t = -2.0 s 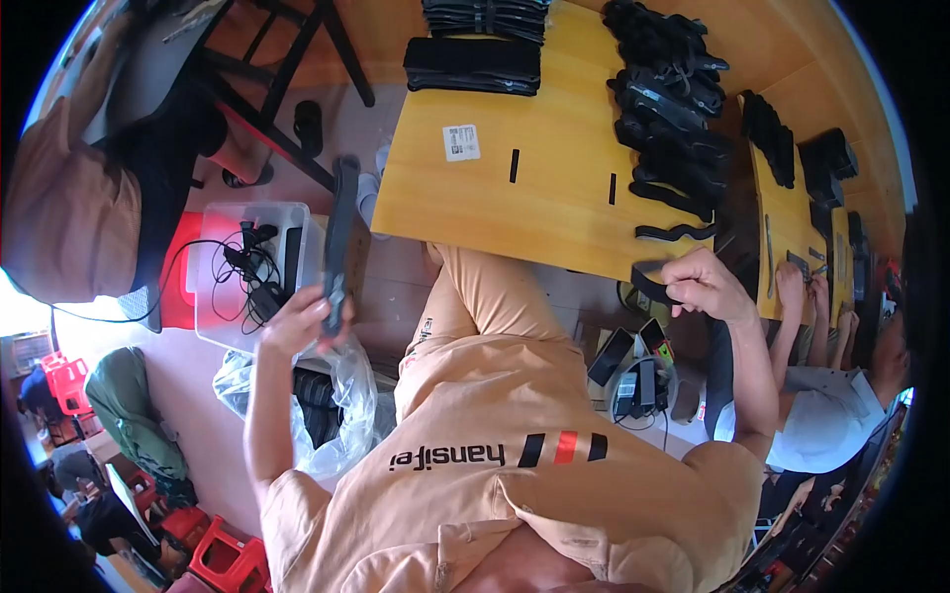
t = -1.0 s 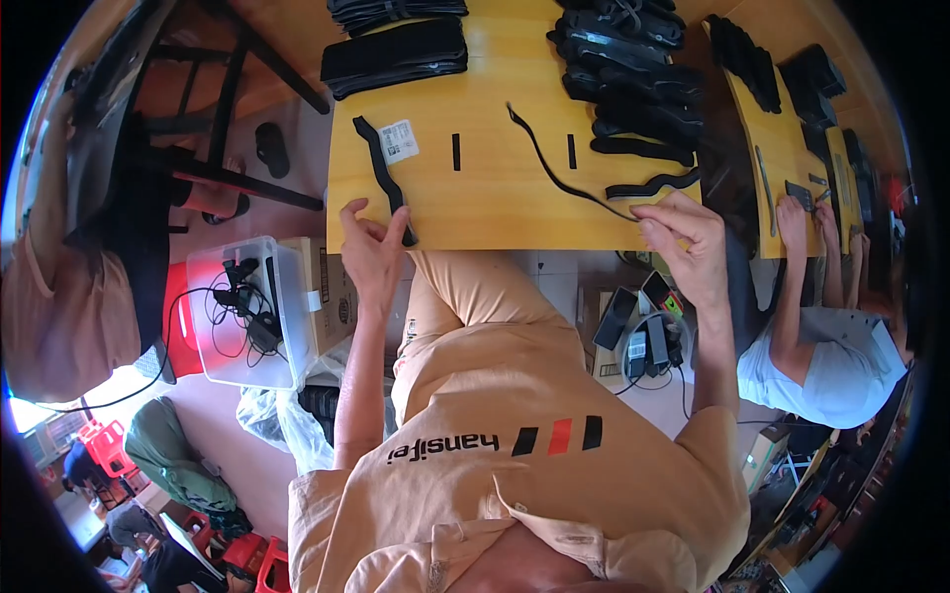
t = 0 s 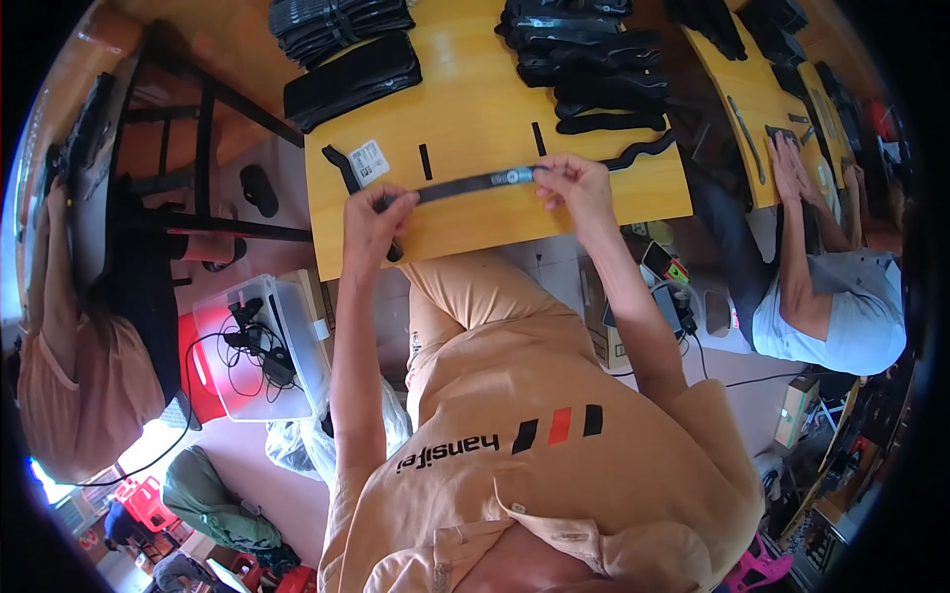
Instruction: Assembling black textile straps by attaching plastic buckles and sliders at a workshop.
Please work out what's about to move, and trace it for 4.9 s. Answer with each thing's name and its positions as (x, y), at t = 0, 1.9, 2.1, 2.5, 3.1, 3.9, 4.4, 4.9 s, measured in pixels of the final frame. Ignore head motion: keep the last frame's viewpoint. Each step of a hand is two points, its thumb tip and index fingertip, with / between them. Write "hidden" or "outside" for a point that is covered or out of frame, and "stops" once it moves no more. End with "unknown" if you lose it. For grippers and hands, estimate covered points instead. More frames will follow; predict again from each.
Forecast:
black strap with buckle and white logo: (472, 184) (475, 133) stops
left hand: (411, 199)/(412, 205) (421, 137)/(412, 137) (420, 140)/(414, 138) (414, 145)/(408, 140) (402, 148)/(398, 139) (380, 143)/(379, 137) (461, 176)/(431, 135) (517, 194)/(528, 133)
right hand: (535, 174)/(534, 168) (542, 120)/(542, 119) (542, 121)/(541, 120) (541, 122)/(540, 121) (539, 123)/(540, 122) (547, 130)/(539, 125) (488, 174)/(496, 133) (519, 171)/(523, 146)

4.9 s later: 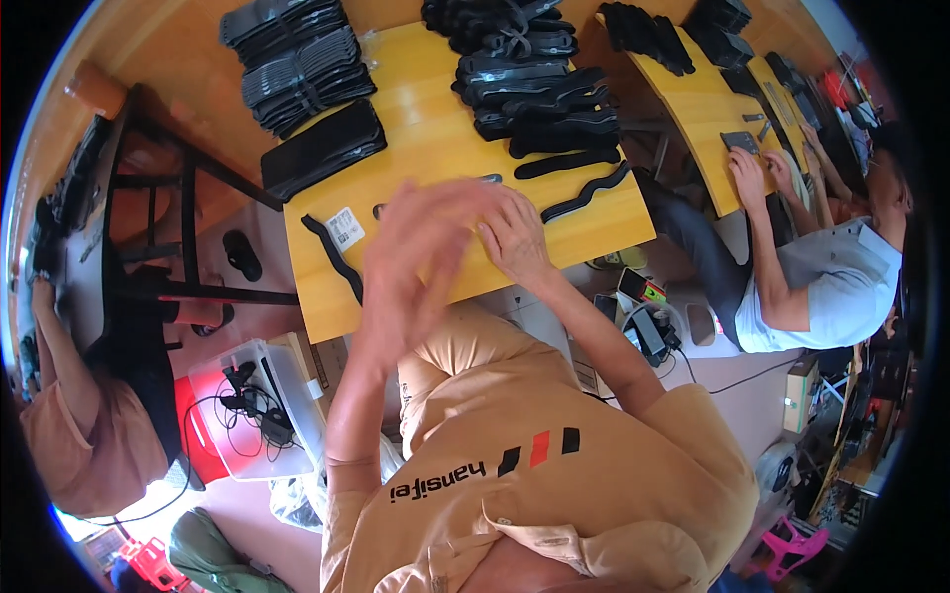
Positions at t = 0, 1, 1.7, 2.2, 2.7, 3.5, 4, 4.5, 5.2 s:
bundle of black straps: (340, 264) (340, 264) (340, 264) (339, 275) (377, 314) (347, 330) (340, 321) (340, 314) (342, 308)
left hand: (478, 254)/(482, 198) outside (308, 289)/(308, 276) (353, 285)/(354, 287) (368, 317)/(397, 310) (383, 324)/(386, 300) (385, 316)/(384, 303) (400, 317)/(387, 303) (403, 315)/(393, 308)
right hand: (485, 223)/(487, 199) (492, 222)/(485, 215) (496, 222)/(489, 213) (489, 233)/(482, 223) (408, 334)/(391, 299) (418, 324)/(418, 304) (433, 311)/(422, 308) (429, 322)/(424, 315) (433, 320)/(425, 314)

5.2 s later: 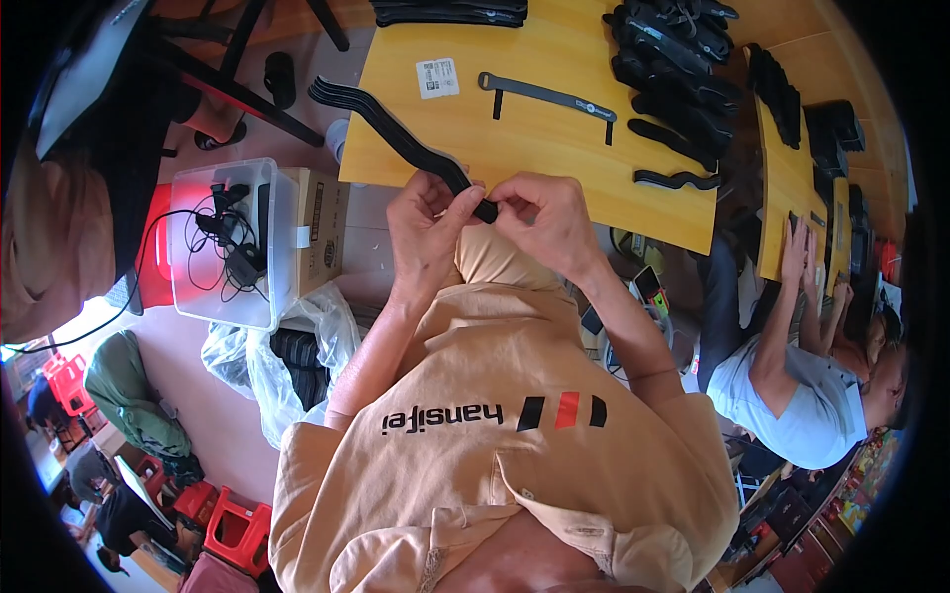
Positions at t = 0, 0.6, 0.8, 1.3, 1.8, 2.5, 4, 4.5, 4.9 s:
bundle of black straps: (411, 150) (424, 152) (416, 153) (427, 152) (452, 157) (465, 177) (484, 198) (526, 219) (496, 219)
black strap with buckle and white logo: hidden hidden hidden hidden hidden hidden (523, 221) (511, 286) (528, 235)
left hand: (477, 188)/(466, 177) (471, 190)/(471, 175) (465, 186)/(466, 172) (469, 186)/(474, 177) (469, 189)/(490, 192) (484, 223)/(487, 234) (478, 255)/(477, 280) (491, 271)/(519, 239) (471, 278)/(491, 263)
right hand: (504, 209)/(497, 200) (506, 217)/(495, 208) (502, 215)/(493, 204) (501, 215)/(489, 203) (510, 229)/(499, 226) (508, 239)/(505, 242) (549, 196)/(567, 231) (514, 282)/(536, 302) (562, 201)/(577, 232)

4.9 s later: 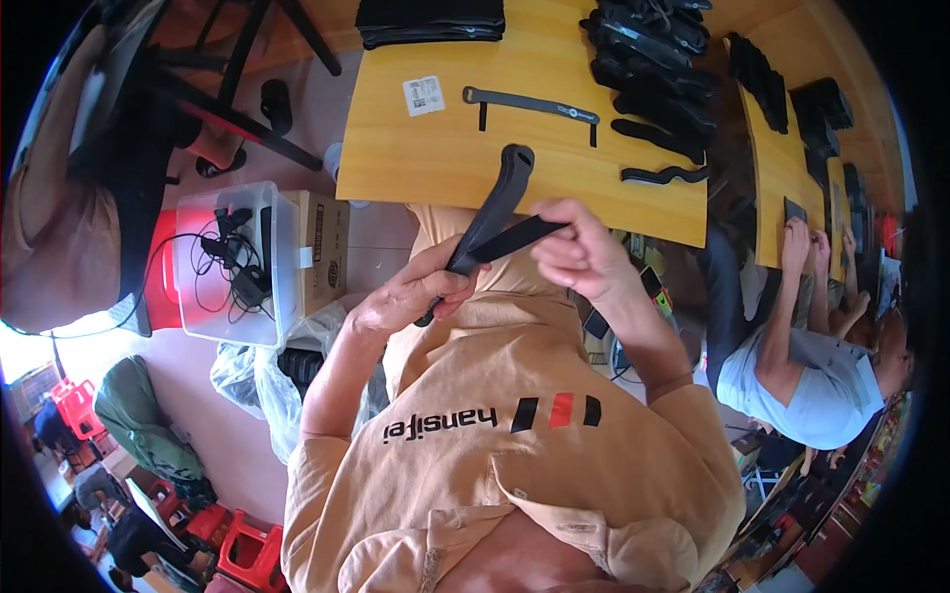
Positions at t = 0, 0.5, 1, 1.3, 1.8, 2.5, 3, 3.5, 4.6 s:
bundle of black straps: (485, 225) (359, 239) (394, 142) (398, 140) (390, 136) stops
black strap with buckle and white logo: (515, 237) (733, 185) (615, 181) (590, 175) (554, 193) (526, 118) (528, 115) stops
left hand: (463, 283)/(483, 268) (348, 256)/(370, 263) (400, 134)/(401, 137) (395, 136)/(367, 126) (552, 212)/(543, 210) (466, 109)/(462, 118) (462, 102)/(452, 106) stops
right hand: (545, 202)/(562, 230) (775, 166)/(760, 164) (650, 216)/(653, 231) (660, 208)/(653, 192) (605, 197)/(606, 174) (593, 133)/(589, 127) (594, 130)/(598, 126) stops

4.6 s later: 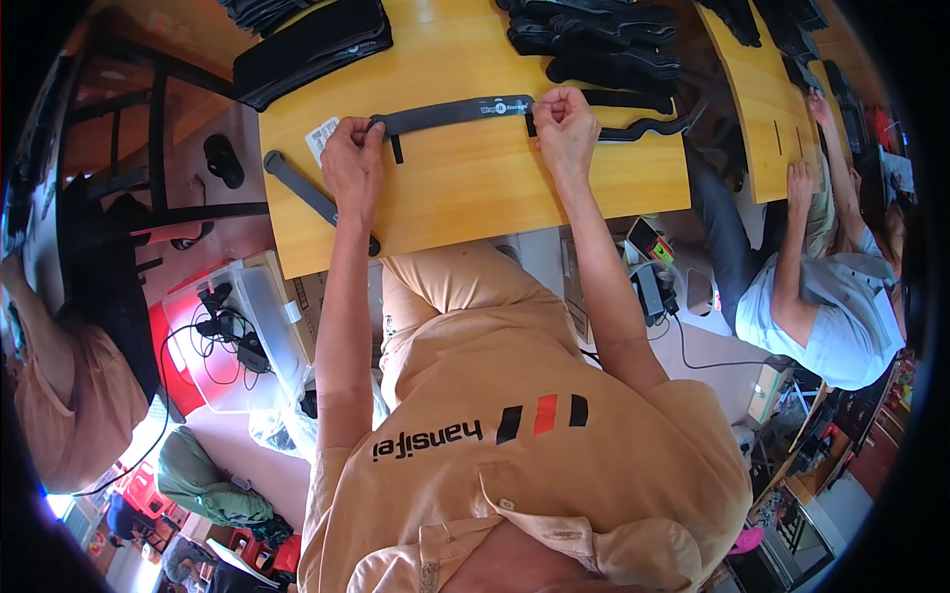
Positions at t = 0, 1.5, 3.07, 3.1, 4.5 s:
bundle of black straps: (315, 197) (315, 197) (315, 197) (315, 197) (337, 213)
right hand: (538, 104)/(544, 102) (538, 105)/(542, 104) (474, 159)/(489, 111) (475, 158)/(490, 110) (402, 267)/(392, 242)

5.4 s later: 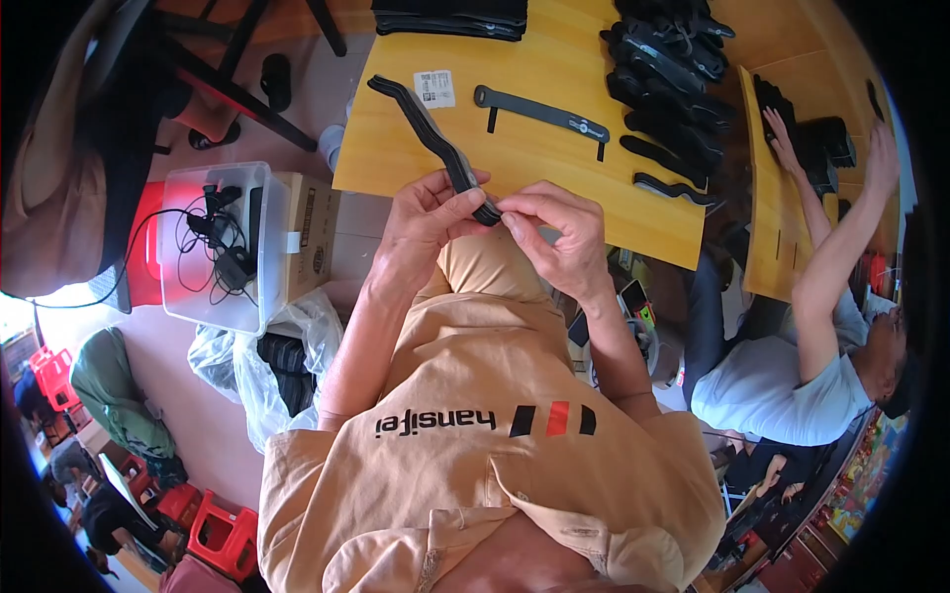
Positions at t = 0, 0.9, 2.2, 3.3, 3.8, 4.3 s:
bundle of black straps: (441, 147) (453, 137) (465, 151) (437, 152) (444, 149) (456, 162)
left hand: (471, 187)/(482, 176) (497, 201)/(494, 181) (504, 219)/(481, 223) (448, 217)/(451, 223) (444, 222)/(454, 225) (442, 217)/(444, 231)
right hand: (512, 215)/(504, 203) (519, 221)/(515, 213) (517, 218)/(518, 206) (464, 217)/(462, 207) (462, 233)/(459, 219) (462, 213)/(467, 199)

